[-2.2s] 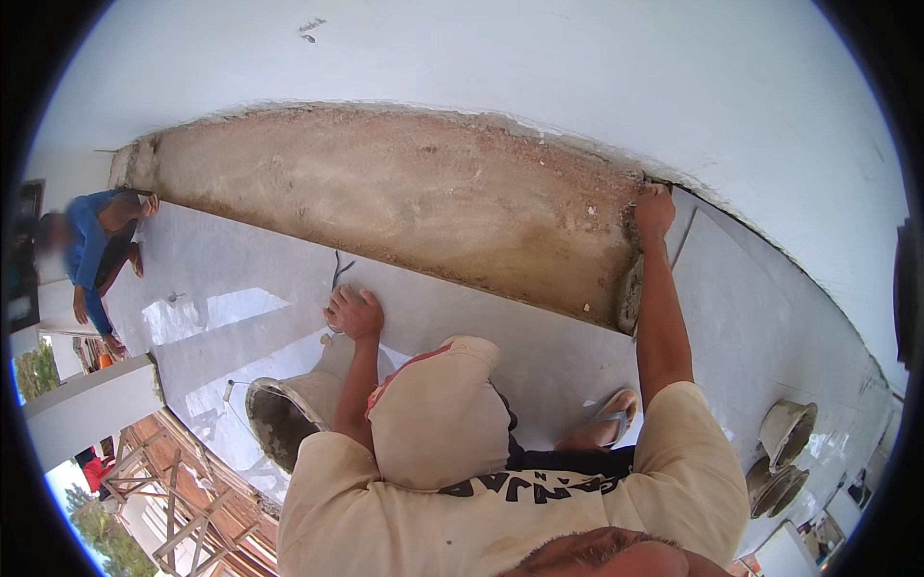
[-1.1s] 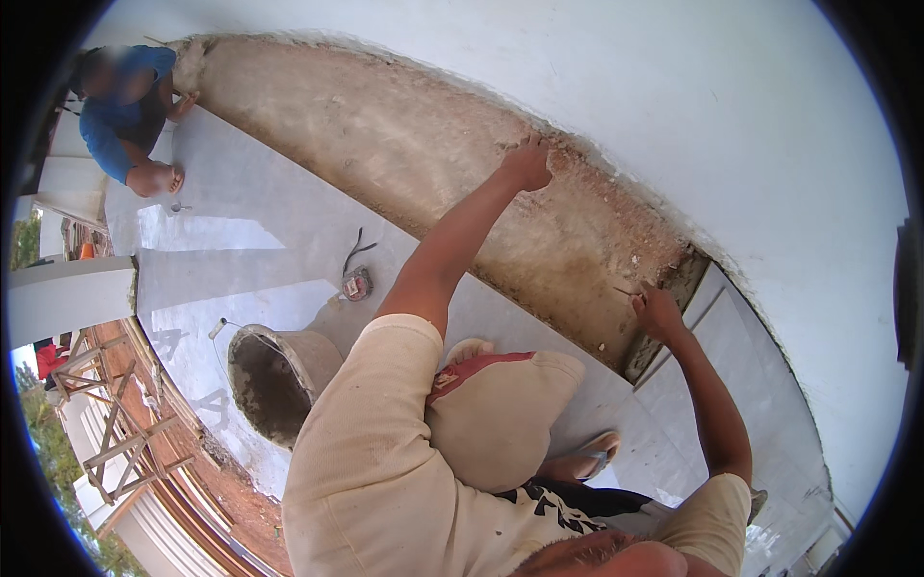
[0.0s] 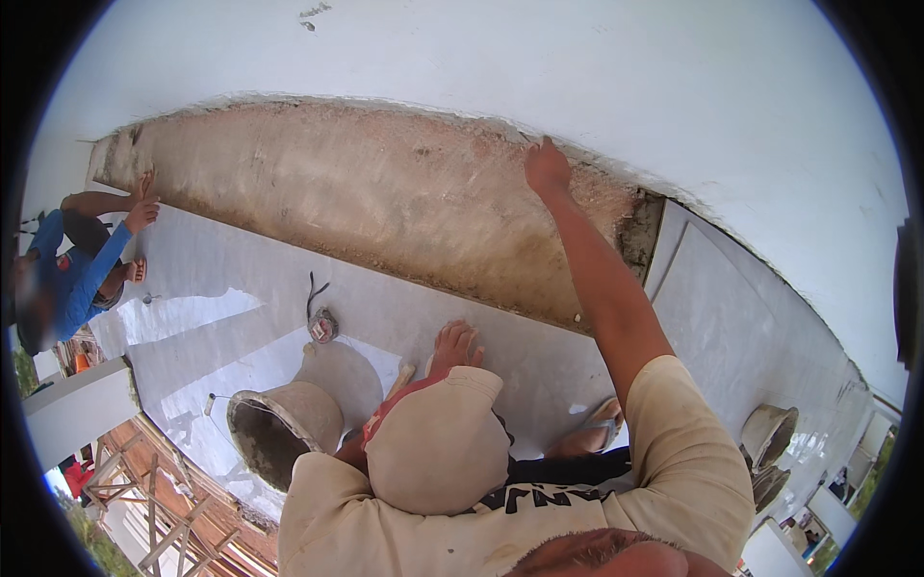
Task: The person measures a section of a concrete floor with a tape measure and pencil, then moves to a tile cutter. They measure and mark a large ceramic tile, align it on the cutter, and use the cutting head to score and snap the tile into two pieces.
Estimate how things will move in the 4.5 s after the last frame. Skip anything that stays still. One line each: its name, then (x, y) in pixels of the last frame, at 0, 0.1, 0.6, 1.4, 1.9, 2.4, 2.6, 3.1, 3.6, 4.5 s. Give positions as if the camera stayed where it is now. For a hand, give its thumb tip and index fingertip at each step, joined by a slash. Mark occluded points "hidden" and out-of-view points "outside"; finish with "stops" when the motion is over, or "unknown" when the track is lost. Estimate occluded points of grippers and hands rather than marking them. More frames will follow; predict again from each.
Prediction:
tape measure: (322, 326) (322, 326) (322, 326) (316, 331) (348, 350) (358, 571) outside hidden hidden hidden
short dark pencil: (528, 138) (529, 141) (643, 193) (641, 200) (717, 280) (725, 535) (743, 563) outside hidden hidden
left hand: (479, 350)/(475, 330) (484, 355)/(482, 336) (479, 348)/(476, 334) (347, 328)/(314, 312) (370, 349)/(343, 343) (391, 564)/(357, 530) outside unknown
right hand: (532, 145)/(544, 141) (537, 151)/(549, 147) (653, 201)/(661, 200) (644, 206)/(645, 207) (732, 285)/(729, 290) (722, 553)/(724, 543) outside outside unknown

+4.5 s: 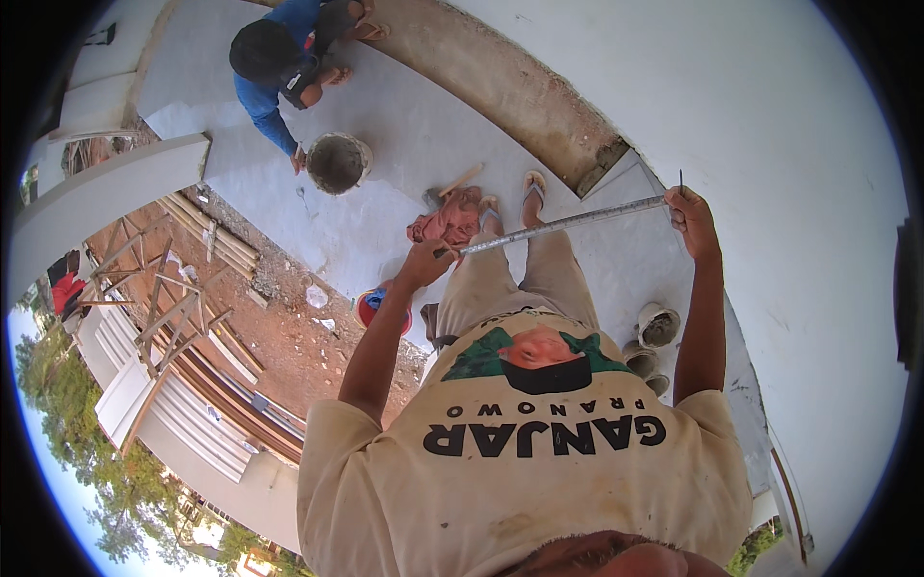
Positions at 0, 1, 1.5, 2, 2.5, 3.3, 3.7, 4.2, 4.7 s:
tape measure: (439, 252) (405, 226) (332, 212) (319, 228) (287, 221) (222, 195) (213, 170) (210, 120) (219, 76)
short dark pencil: (681, 182) (620, 144) (531, 154) (502, 145) (506, 175) (427, 190) (382, 169) (284, 109) (251, 66)
left hand: (455, 253)/(451, 256) (424, 230)/(418, 233) (348, 212)/(344, 217) (337, 228)/(336, 231) (305, 217)/(305, 223) (236, 190)/(240, 195) (226, 168)/(231, 172) (225, 121)/(231, 121) (242, 64)/(247, 69)
right hand: (669, 194)/(673, 201) (613, 148)/(616, 155) (528, 154)/(528, 161) (504, 137)/(508, 144) (493, 179)/(494, 186) (417, 199)/(428, 206) (379, 175)/(387, 177) (277, 117)/(290, 126) (238, 67)/(250, 76)

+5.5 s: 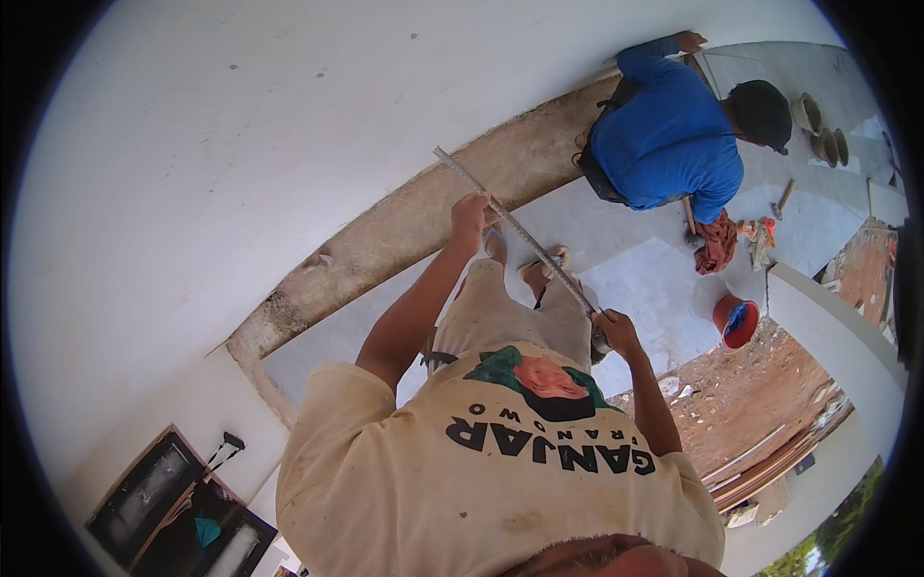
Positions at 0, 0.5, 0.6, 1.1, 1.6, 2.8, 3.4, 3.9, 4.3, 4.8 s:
tape measure: (601, 332) (599, 287) (590, 283) (583, 266) stops
short dark pencil: (608, 286) (610, 280) (607, 277) (589, 263) stops
left hand: (486, 193)/(490, 199) (510, 156)/(510, 159) (513, 152)/(512, 155) (516, 144)/(516, 146) (517, 145)/(516, 145) (520, 146)/(520, 147) (520, 144)/(518, 146) (518, 140)/(517, 145) stops
right hand: (596, 319)/(600, 331) (594, 281)/(596, 289) (588, 274)/(589, 281) (582, 260)/(587, 262) stops

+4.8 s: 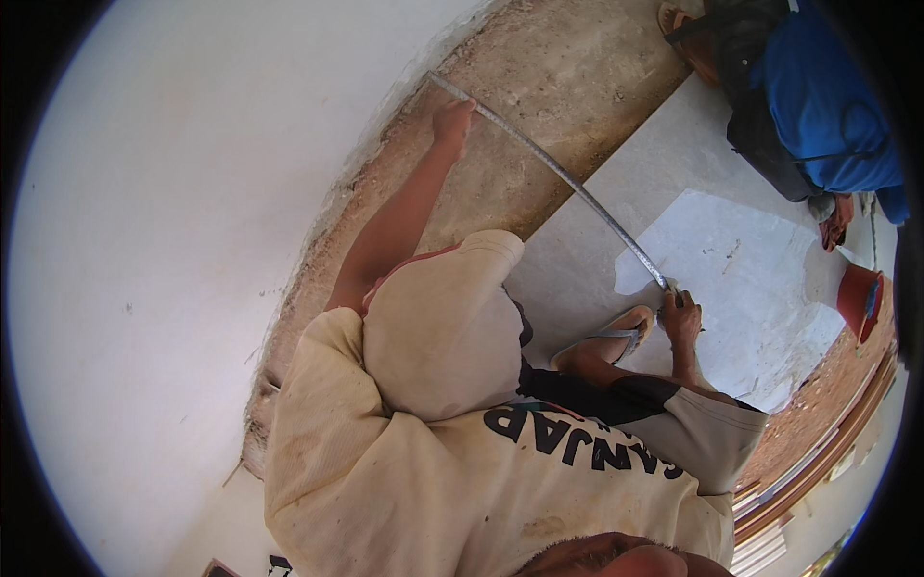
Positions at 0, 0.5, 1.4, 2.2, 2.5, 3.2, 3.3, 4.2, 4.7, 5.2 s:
tape measure: (671, 300) (672, 299) (672, 302) (670, 299) (671, 301) (657, 321) stops
short dark pencil: (679, 297) (679, 297) (679, 298) (676, 296) (677, 298) (696, 327) (697, 328) (697, 325) (689, 322) (688, 321)
left hand: (474, 100)/(476, 105) (474, 105)/(474, 108) (474, 106)/(476, 109) (472, 105)/(473, 108) (473, 105)/(473, 108) (458, 125)/(460, 131) (459, 128)/(460, 134) stops
right hand: (668, 294)/(678, 296) (668, 293)/(679, 294) (668, 294)/(678, 297) (666, 294)/(675, 296) (666, 294)/(676, 297) (656, 314)/(666, 311) (657, 316)/(667, 313) (653, 317)/(663, 308) (647, 320)/(656, 318) (647, 319)/(655, 317)

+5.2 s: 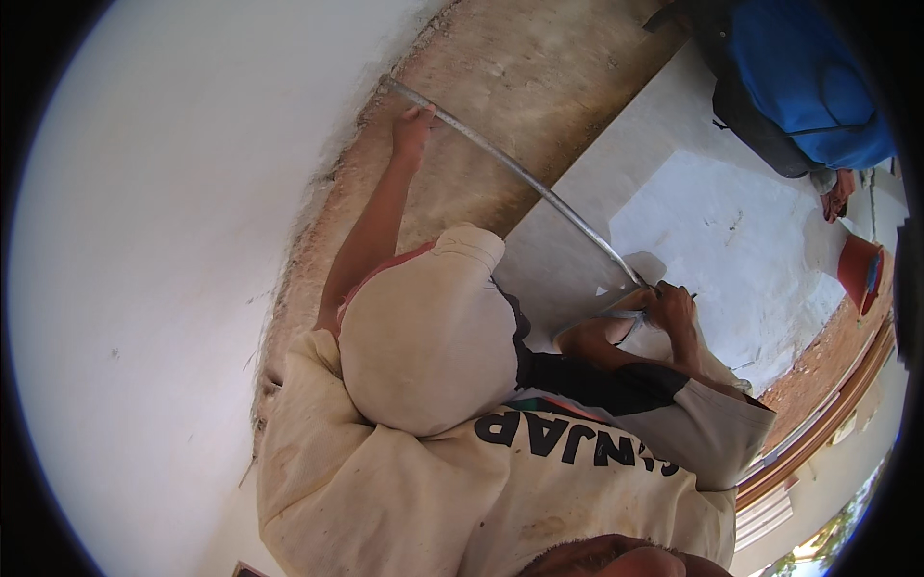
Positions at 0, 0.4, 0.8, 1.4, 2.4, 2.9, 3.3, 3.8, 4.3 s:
tape measure: (654, 297) (655, 297) (655, 296) (655, 296) (655, 296) (675, 298) (684, 289) (686, 287) (757, 351)
short dark pencil: (692, 296) (692, 296) (691, 293) (691, 295) (691, 294) (682, 283) (693, 275) (695, 274) (759, 339)
left hand: (434, 107)/(436, 111) (432, 105)/(435, 116) (429, 106)/(431, 118) (429, 107)/(431, 114) (429, 108)/(429, 120) (476, 65)/(479, 73) (532, 19)/(533, 26) (558, 0)/(557, 7) (590, 5)/(585, 18)
right hand: (650, 294)/(657, 291) (651, 294)/(658, 292) (651, 293)/(658, 291) (650, 294)/(658, 291) (651, 292)/(658, 291) (675, 280)/(679, 290) (690, 271)/(689, 283) (689, 269)/(688, 282) (756, 344)/(748, 344)

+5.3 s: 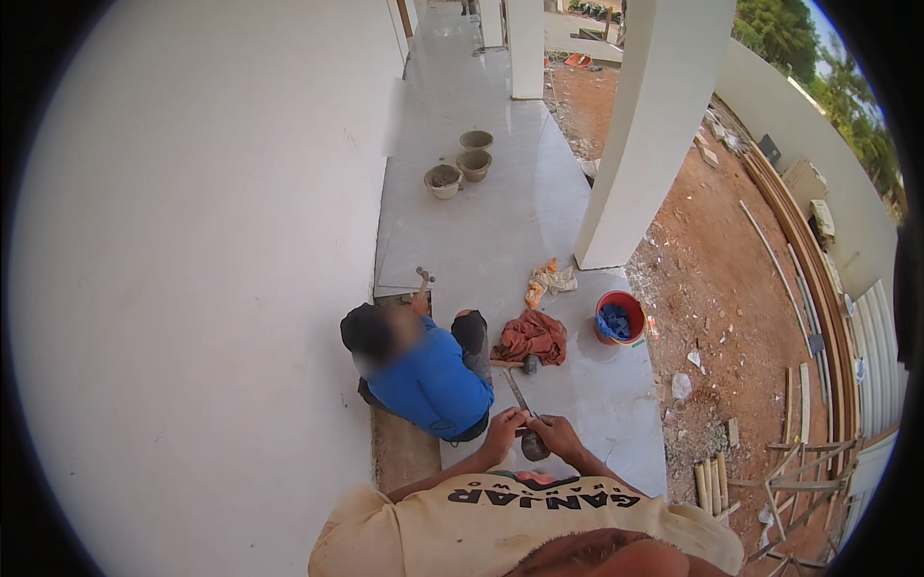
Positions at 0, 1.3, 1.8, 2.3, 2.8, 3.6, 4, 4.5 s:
tape measure: (533, 439) (476, 310) (457, 188) (473, 173) (458, 148) (456, 103) (444, 92) (434, 67)
short dark pencil: (531, 414) (567, 187) (572, 168) (558, 117) (540, 113) (505, 71) (497, 69) hidden
left hand: (524, 412)/(526, 420) (470, 292)/(473, 298) (457, 179)/(458, 184) (474, 168)/(471, 171) (458, 144)/(457, 147) (456, 101)/(454, 105) (444, 91)/(441, 95) (436, 64)/(435, 67)
right hand: (532, 421)/(531, 432) (570, 187)/(567, 194) (570, 169)/(570, 174) (557, 117)/(558, 121) (539, 113)/(542, 117) (503, 71)/(505, 74) (496, 68)/(498, 70) (507, 72)/(510, 74)

